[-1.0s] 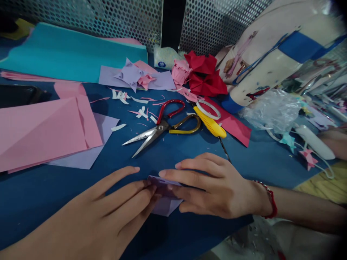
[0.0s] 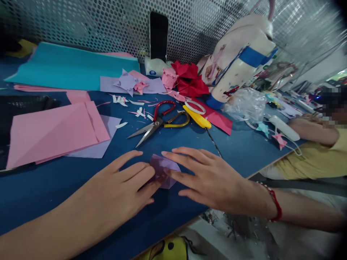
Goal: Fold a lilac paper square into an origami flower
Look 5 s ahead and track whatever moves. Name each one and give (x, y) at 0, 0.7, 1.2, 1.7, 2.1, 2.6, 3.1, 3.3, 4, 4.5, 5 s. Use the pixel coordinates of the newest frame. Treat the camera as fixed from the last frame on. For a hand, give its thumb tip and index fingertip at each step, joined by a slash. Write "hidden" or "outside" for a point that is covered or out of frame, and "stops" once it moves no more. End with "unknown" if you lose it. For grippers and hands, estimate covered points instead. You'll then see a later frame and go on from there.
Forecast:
partly folded lilac origami paper: (164, 171) (157, 174) (156, 183) (155, 183) (152, 181) (154, 181) stops
left hand: (149, 185)/(158, 181) (149, 154)/(154, 151) (141, 164)/(148, 167) (138, 175)/(151, 167) unknown
right hand: (171, 190)/(168, 172) (154, 221)/(159, 170) (157, 215)/(161, 170) (161, 196)/(160, 178) (158, 201)/(154, 183) (164, 199)/(155, 185) (162, 201)/(154, 187) (162, 201)/(154, 188) (166, 199)/(155, 185) (163, 200)/(155, 187) (157, 204)/(153, 184)

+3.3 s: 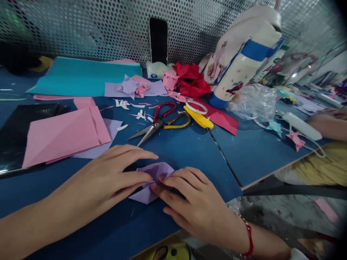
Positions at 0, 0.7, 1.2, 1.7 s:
left hand: (137, 174)/(151, 182) (127, 183)/(149, 186) (144, 214)/(153, 186) (144, 216)/(151, 179)

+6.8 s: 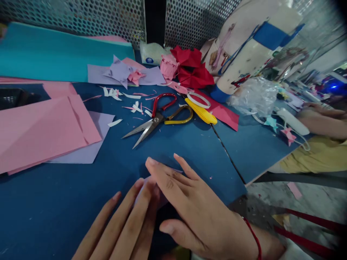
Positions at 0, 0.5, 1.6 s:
partly folded lilac origami paper: (160, 194) (171, 173) (166, 185)
right hand: (149, 244)/(140, 168) (132, 255)/(135, 178) (187, 192)/(174, 164)

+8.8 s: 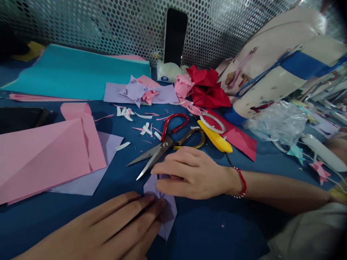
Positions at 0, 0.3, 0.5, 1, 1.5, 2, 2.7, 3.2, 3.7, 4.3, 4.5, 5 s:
partly folded lilac origami paper: (163, 202) (163, 202) (163, 199) (163, 201) (164, 200) (164, 201) (166, 201) (165, 200) (166, 200) (164, 196) stops
right hand: (158, 181)/(157, 185) (159, 171)/(152, 175) (163, 169)/(153, 176) (158, 170)/(152, 177) (157, 173)/(155, 177) (168, 171)/(167, 179) (163, 176)/(169, 181) (159, 181)/(162, 181) (157, 180)/(164, 181) (188, 182)/(178, 184) (194, 183)/(180, 184) (196, 184)/(184, 186)

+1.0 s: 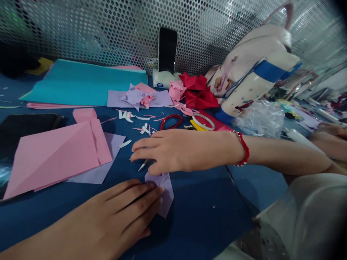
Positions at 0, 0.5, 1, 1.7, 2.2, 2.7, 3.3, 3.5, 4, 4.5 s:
left hand: (150, 225)/(162, 204) (150, 224)/(163, 203) (147, 218)/(164, 201) (149, 220)/(164, 201) (148, 216)/(164, 200) (145, 214)/(165, 200) (147, 232)/(166, 213) (147, 236)/(163, 214) (147, 241)/(162, 216) (145, 237)/(160, 216)
right hand: (157, 163)/(152, 170) (156, 166)/(155, 171) (165, 163)/(164, 171) (161, 168)/(167, 173) (157, 172)/(161, 173) (156, 172)/(162, 174) (182, 171)/(174, 173) (187, 171)/(176, 172) (189, 172)/(179, 174) (188, 175)/(179, 178)

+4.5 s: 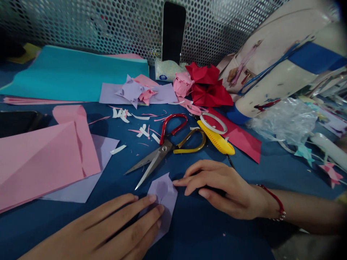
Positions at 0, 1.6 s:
right hand: (194, 195)/(182, 198) (196, 205)/(182, 202)

